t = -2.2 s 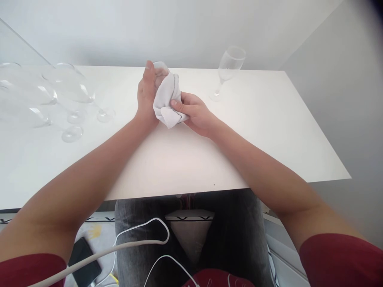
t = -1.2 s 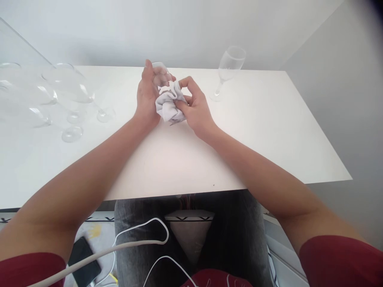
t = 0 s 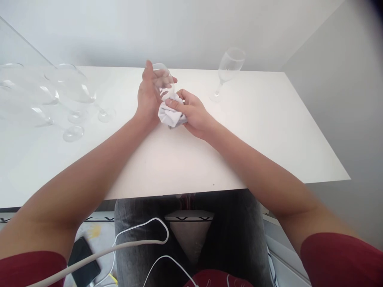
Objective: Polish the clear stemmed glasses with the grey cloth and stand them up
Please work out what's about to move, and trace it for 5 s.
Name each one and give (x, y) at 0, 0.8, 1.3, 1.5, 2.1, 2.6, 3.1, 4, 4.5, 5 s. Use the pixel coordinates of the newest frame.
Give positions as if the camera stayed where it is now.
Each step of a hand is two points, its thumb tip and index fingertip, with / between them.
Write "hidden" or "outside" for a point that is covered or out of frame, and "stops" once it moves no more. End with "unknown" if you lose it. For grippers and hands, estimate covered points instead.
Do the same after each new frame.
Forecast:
grey cloth: (171, 112) (174, 110) (173, 111) (174, 112) (181, 100) (191, 84) (191, 77) (198, 99) (195, 92) (199, 89)
clear stemmed glass: (164, 83) (165, 83) (166, 82) (168, 84) (169, 82) (173, 84) (163, 87) (174, 93) (173, 95) (165, 104)
left hand: (144, 51)/(167, 78) (145, 53)/(168, 78) (148, 53)/(167, 78) (150, 56)/(167, 78) (152, 56)/(164, 76) (159, 61)/(168, 81) (157, 76)/(157, 84) (165, 71)/(166, 83) (162, 73)/(163, 88) unknown
right hand: (163, 97)/(179, 101) (163, 100)/(181, 102) (165, 94)/(182, 101) (164, 96)/(184, 102) (176, 95)/(183, 94) (188, 82)/(181, 77) (195, 77)/(191, 72) (198, 78)/(202, 96) (182, 87)/(192, 92) (187, 86)/(198, 97)

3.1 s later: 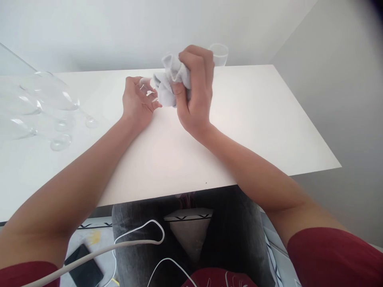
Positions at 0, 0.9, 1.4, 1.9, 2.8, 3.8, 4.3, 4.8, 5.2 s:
grey cloth: (172, 78) (184, 99) (178, 92) (182, 89) (184, 101) (181, 87) (182, 91) (185, 94) (183, 88)
clear stemmed glass: (148, 89) (158, 95) (157, 97) (149, 107) (163, 108) (154, 104) (157, 106) (162, 107) (157, 103)
right hand: (175, 78)/(171, 72) (181, 78)/(187, 96) (164, 89)/(175, 93) (170, 87)/(183, 97) (179, 97)/(188, 98) (171, 85)/(182, 92) (175, 80)/(182, 92) (179, 82)/(189, 93) (175, 85)/(186, 92)

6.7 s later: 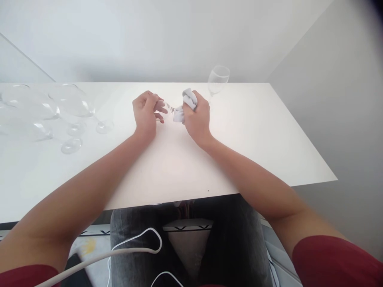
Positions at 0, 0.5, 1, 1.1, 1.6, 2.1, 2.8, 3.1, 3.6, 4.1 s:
grey cloth: (186, 104) (187, 116) (167, 120) (167, 121) (169, 123) (176, 122) (179, 122) (181, 117) (119, 127) (145, 99)
clear stemmed glass: (166, 108) (165, 109) (157, 104) (158, 105) (166, 101) (193, 89) (197, 87) (195, 84) stops
clear stemmed glass: (80, 105) (80, 105) (80, 105) (80, 105) (80, 105) (80, 105) (80, 105) (80, 105) (80, 105) (130, 69)
left hand: (160, 90)/(159, 106) (166, 93)/(163, 104) (154, 94)/(155, 103) (156, 94)/(156, 103) (166, 93)/(164, 89) (162, 88)/(160, 95) (174, 98)/(156, 120) (171, 96)/(156, 119) unknown
right hand: (186, 106)/(186, 107) (182, 111)/(189, 113) (175, 120)/(168, 118) (174, 126)/(168, 125) (174, 126)/(171, 113) (182, 126)/(187, 106) (183, 125)/(189, 112) (187, 124)/(187, 119) (130, 125)/(99, 97) (143, 98)/(137, 92)

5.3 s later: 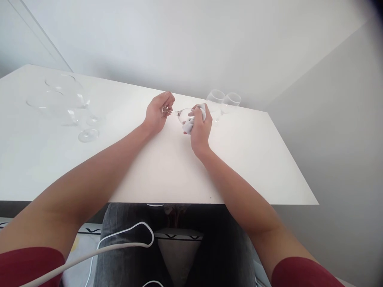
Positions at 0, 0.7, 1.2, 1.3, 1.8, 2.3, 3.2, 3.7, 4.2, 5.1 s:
grey cloth: (193, 120) (187, 117) (183, 113) (183, 113) (185, 111) (182, 116) (170, 117) (169, 118) (178, 106) (164, 116)
clear stemmed glass: (184, 115) (181, 109) (178, 108) (176, 108) (176, 108) (175, 113) (162, 110) (162, 110) (169, 100) (159, 102)
left hand: (170, 95)/(161, 105) (163, 93)/(156, 104) (158, 89)/(153, 104) (154, 86)/(151, 103) (156, 86)/(148, 102) (153, 86)/(148, 100) (156, 77)/(157, 104) (163, 84)/(164, 104) (168, 83)/(170, 99) (156, 82)/(162, 97)
right hand: (196, 109)/(190, 109) (198, 103)/(193, 84) (180, 118)/(180, 92) (179, 120)/(176, 96) (181, 116)/(177, 99) (183, 122)/(179, 105) (171, 128)/(163, 102) (171, 131)/(160, 109) (170, 126)/(167, 129) (172, 131)/(169, 132)

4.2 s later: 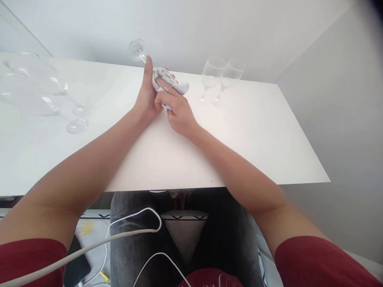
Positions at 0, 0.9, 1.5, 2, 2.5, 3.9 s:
grey cloth: (169, 82) (153, 96) (181, 78) (168, 86) (172, 95) (176, 110)
clear stemmed glass: (157, 76) (147, 81) (157, 78) (164, 76) (168, 81) (167, 91)
left hand: (152, 52)/(159, 75) (139, 53)/(149, 73) unknown
right hand: (163, 108)/(159, 112) (165, 114)/(161, 115) (177, 93)/(167, 96) (166, 90)/(171, 84) (156, 93)/(164, 92) (167, 93)/(161, 100)

